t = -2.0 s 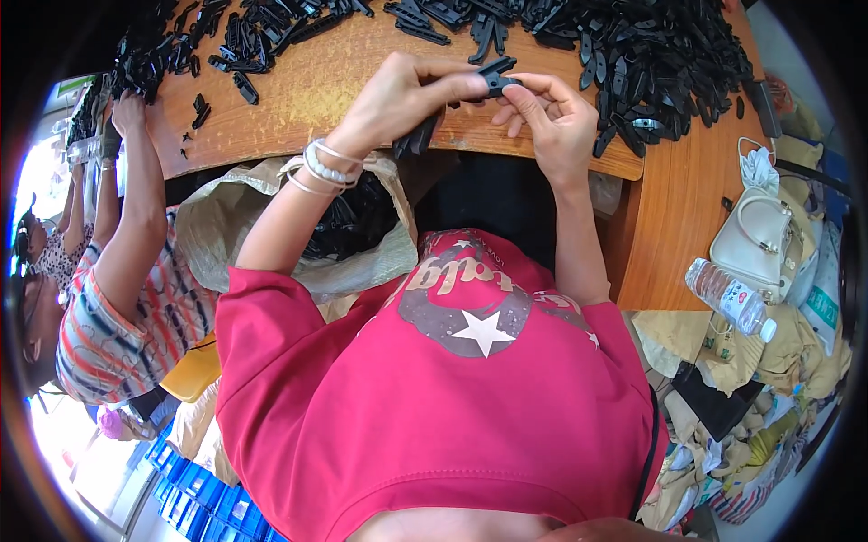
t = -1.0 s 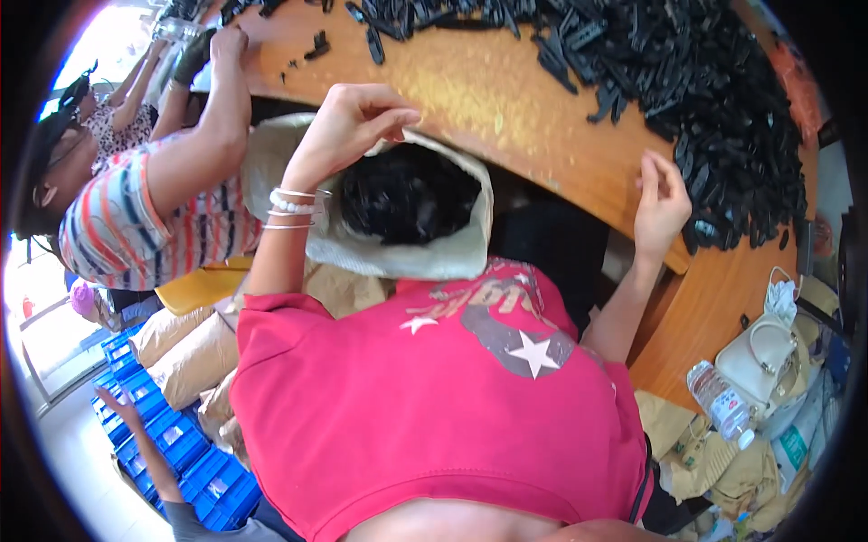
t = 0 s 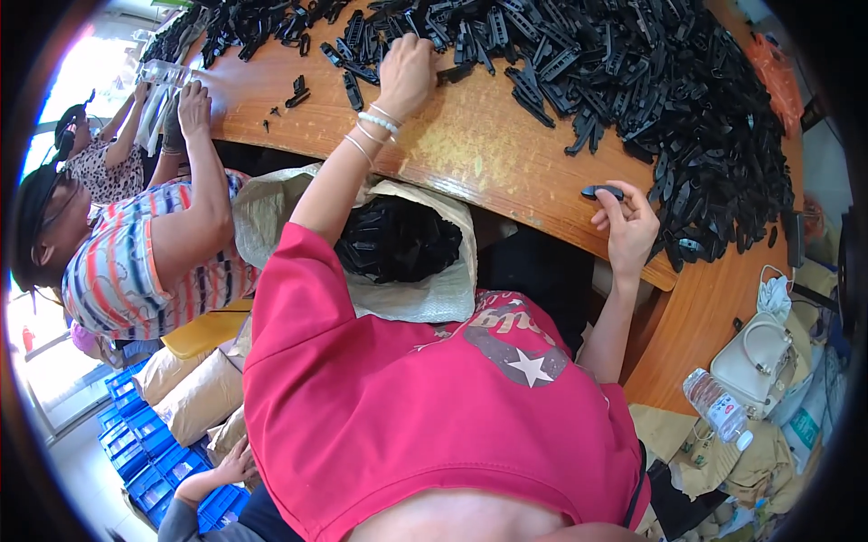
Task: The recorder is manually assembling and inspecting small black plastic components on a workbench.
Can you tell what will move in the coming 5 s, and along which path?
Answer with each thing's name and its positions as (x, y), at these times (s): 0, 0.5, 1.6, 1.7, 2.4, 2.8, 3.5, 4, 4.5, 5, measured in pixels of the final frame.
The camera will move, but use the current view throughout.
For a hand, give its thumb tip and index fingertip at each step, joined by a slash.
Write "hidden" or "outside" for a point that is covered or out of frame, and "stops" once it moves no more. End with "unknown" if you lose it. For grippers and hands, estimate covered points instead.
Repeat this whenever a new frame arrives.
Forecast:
short black plastic piece: (602, 192) (554, 170) hidden hidden (493, 136) (528, 176) hidden hidden hidden hidden
long black plastic piece: hidden (505, 136) hidden hidden (486, 118) (519, 164) hidden hidden hidden hidden
long black plastic piece: hidden hidden hidden hidden (530, 93) (567, 131) (592, 162) (478, 181) hidden hidden
short black plastic piece: hidden hidden hidden hidden hidden (608, 167) (594, 175) (492, 195) hidden hidden
left hand: (443, 64)/(432, 58) (519, 124)/(527, 135) outside outside (529, 61)/(540, 91) (560, 110)/(574, 124) (584, 183)/(593, 153) (479, 205)/(485, 183) (537, 126)/(515, 125) (535, 126)/(532, 132)
right hand: (604, 192)/(606, 180) (570, 179)/(563, 162) (634, 177)/(632, 164) (643, 179)/(641, 168) (653, 162)/(661, 161) (619, 166)/(619, 148) (607, 179)/(628, 156) (607, 170)/(602, 149) (635, 168)/(640, 157) (615, 173)/(617, 158)

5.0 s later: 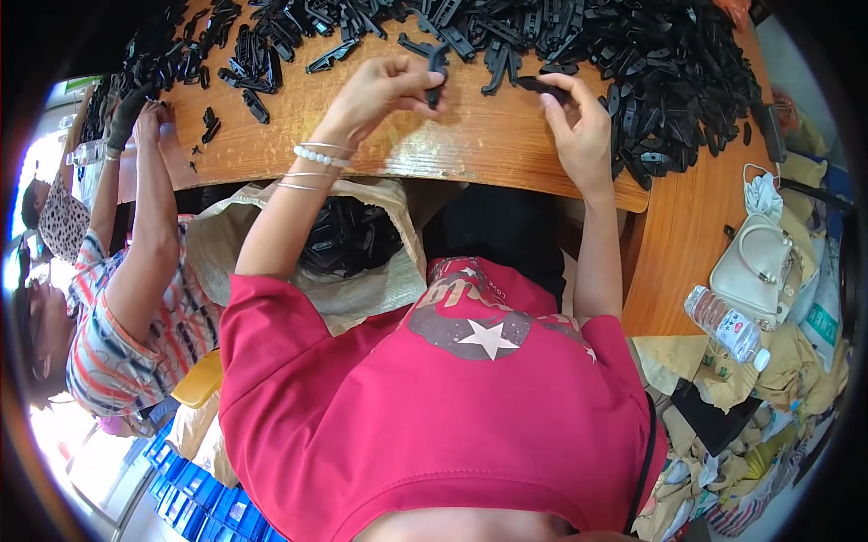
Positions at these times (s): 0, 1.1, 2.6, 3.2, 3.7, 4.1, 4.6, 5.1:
long black plastic piece: (435, 76) (491, 98) hidden hidden hidden hidden hidden hidden
short black plastic piece: (542, 88) (501, 114) hidden hidden hidden hidden hidden hidden
long black plastic piece: hidden hidden (496, 74) (511, 104) hidden hidden hidden hidden
short black plastic piece: hidden hidden (508, 96) (522, 112) hidden hidden hidden hidden
long black plastic piece: hidden hidden hidden hidden hidden (470, 75) (523, 99) (394, 179)
short black plastic piece: hidden hidden hidden hidden (574, 97) (579, 96) (530, 113) (417, 190)
left hand: (439, 76)/(439, 84) (489, 129)/(490, 89) (488, 80)/(487, 94) (519, 132)/(511, 108) (503, 80)/(491, 73) (488, 85)/(480, 73) (521, 134)/(525, 95) (397, 217)/(396, 170)
right hand: (544, 99)/(542, 84) (515, 120)/(521, 103) (535, 97)/(527, 86) (543, 105)/(547, 86) (583, 102)/(585, 89) (568, 102)/(564, 81) (548, 113)/(554, 85) (529, 103)/(516, 83)

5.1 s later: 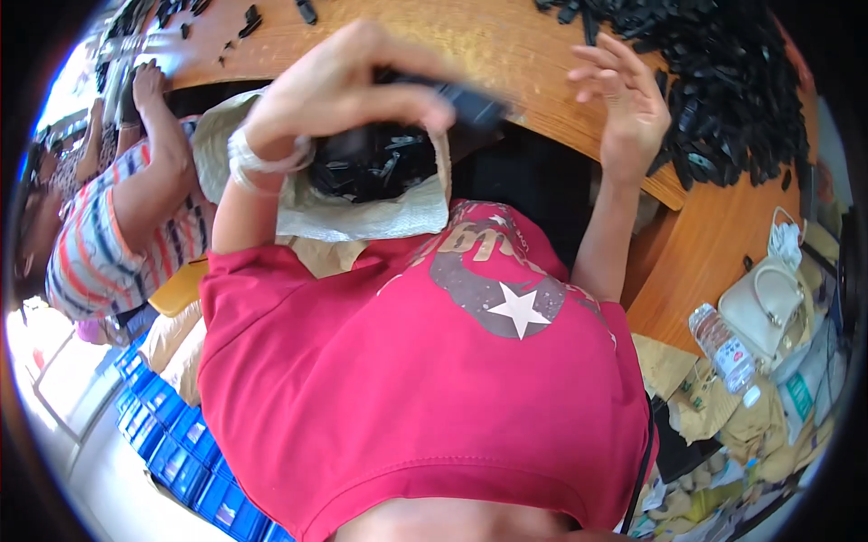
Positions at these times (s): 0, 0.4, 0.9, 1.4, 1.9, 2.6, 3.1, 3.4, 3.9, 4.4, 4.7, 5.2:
long black plastic piece: hidden hidden (508, 12) (556, 63) (537, 37) (550, 45) (567, 69) (478, 17) hidden hidden hidden hidden
short black plastic piece: hidden hidden (628, 62) (558, 77) (565, 70) (555, 59) (573, 79) (480, 28) hidden hidden hidden hidden
long black plastic piece: hidden hidden hidden hidden hidden hidden hidden outside outside (574, 46) (583, 58) (568, 55)
short black plastic piece: hidden hidden hidden hidden hidden hidden hidden (654, 120) (634, 99) (574, 68) (588, 73) (570, 66)
left hand: (443, 131)/(450, 88) (468, 47)/(459, 53) (513, 11)/(490, 17) (544, 89)/(553, 72) (539, 56)/(553, 35) (545, 68)/(557, 40) (565, 84)/(580, 61) outside/(504, 12) (516, 10)/(487, 8) (567, 56)/(569, 52) (576, 87)/(581, 56) (582, 29)/(571, 50)
right hand: (596, 65)/(587, 45) (651, 87)/(646, 83) (619, 71)/(632, 56) (591, 72)/(588, 68) (587, 77)/(582, 59) (565, 74)/(575, 48) (586, 90)/(596, 76) (645, 122)/(659, 118) (639, 110)/(647, 101) (591, 70)/(595, 60) (601, 79)/(621, 73) (632, 116)/(637, 118)

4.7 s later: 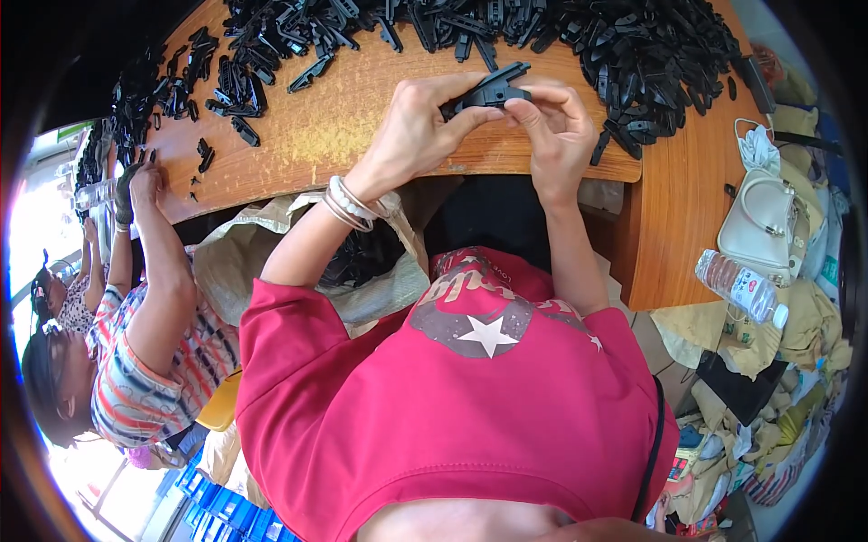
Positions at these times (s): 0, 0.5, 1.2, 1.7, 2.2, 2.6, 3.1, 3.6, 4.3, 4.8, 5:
long black plastic piece: (488, 84) (477, 85) (393, 114) hidden hidden hidden hidden hidden hidden hidden hidden
short black plastic piece: (499, 96) (483, 95) (401, 117) hidden hidden hidden hidden hidden hidden hidden hidden
long black plastic piece: hidden hidden hidden (312, 208) (460, 119) (480, 106) (489, 124) (457, 81) hidden hidden hidden
short black plastic piece: hidden hidden (564, 131) (528, 128) (498, 125) (495, 119) (492, 133) (463, 87) hidden hidden hidden
short black plastic piece: hidden (547, 91) (547, 91) (547, 91) (547, 91) (547, 91) (547, 91) (552, 88) (535, 98) (511, 108) (497, 117)
long black plastic piece: hidden hidden hidden hidden hidden hidden hidden (489, 57) (509, 68) (507, 97) (487, 108)
left hand: (493, 116)/(487, 82) (478, 56)/(479, 78) (420, 48)/(401, 35) (322, 214)/(306, 194) (463, 128)/(457, 107) (485, 123)/(489, 105) (485, 146)/(494, 92) (498, 51)/(473, 57) (512, 77)/(515, 68) (503, 124)/(514, 89) (492, 138)/(488, 102)
right hand: (513, 97)/(528, 81) (560, 114)/(567, 112) (554, 122)/(558, 111) (511, 131)/(519, 112) (509, 128)/(486, 113) (498, 129)/(497, 114) (501, 133)/(511, 105) (544, 93)/(553, 86) (553, 100)/(548, 82) (524, 119)/(536, 84) (511, 119)/(519, 90)

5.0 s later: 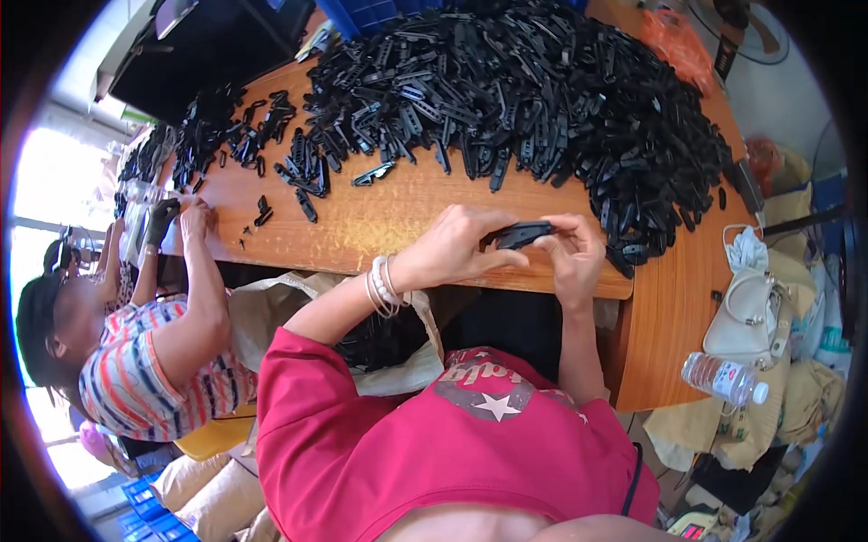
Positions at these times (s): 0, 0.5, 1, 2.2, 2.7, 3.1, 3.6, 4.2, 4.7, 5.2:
blue plastic crate: (434, 11) (434, 11) (434, 11) hidden outside outside (418, 64) stops
long black plastic piece: hidden hidden hidden hidden hidden hidden hidden (355, 118) (473, 222) (553, 298)
short black plastic piece: hidden hidden hidden hidden hidden hidden hidden hidden (615, 281) (600, 271)
left hand: (516, 255)/(517, 226) (368, 342)/(364, 325) (333, 104)/(332, 80) unknown
right hand: (532, 241)/(541, 218) (500, 232)/(494, 210) (631, 34)/(629, 28) unknown

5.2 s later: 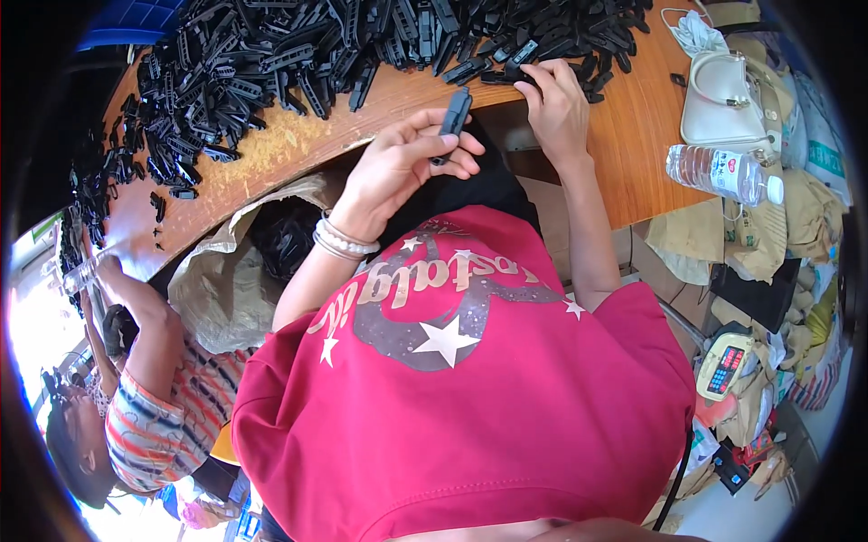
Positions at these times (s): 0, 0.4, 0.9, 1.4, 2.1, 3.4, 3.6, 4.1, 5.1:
long black plastic piece: (452, 125) (449, 126) (464, 94) (473, 118) hidden hidden hidden hidden hidden
short black plastic piece: (513, 77) (514, 79) (479, 119) (477, 129) hidden hidden hidden hidden hidden
long black plastic piece: hidden hidden hidden hidden hidden (456, 80) (454, 82) (434, 110) hidden
short black plastic piece: hidden hidden hidden hidden (584, 100) (470, 94) (465, 95) (436, 123) hidden
left hand: (451, 135)/(465, 121) (449, 138)/(458, 128) (452, 104)/(468, 119) (473, 146)/(473, 103) (427, 16)/(453, 6) (464, 116)/(447, 76) (461, 119)/(443, 83) (429, 149)/(408, 108) (278, 75)/(278, 65)
right hand: (521, 81)/(529, 69) (525, 84)/(532, 68) (492, 113)/(484, 104) (486, 124)/(491, 99) (585, 108)/(593, 96) (482, 104)/(490, 89) (482, 105)/(491, 85) (443, 125)/(456, 89) (509, 93)/(513, 81)

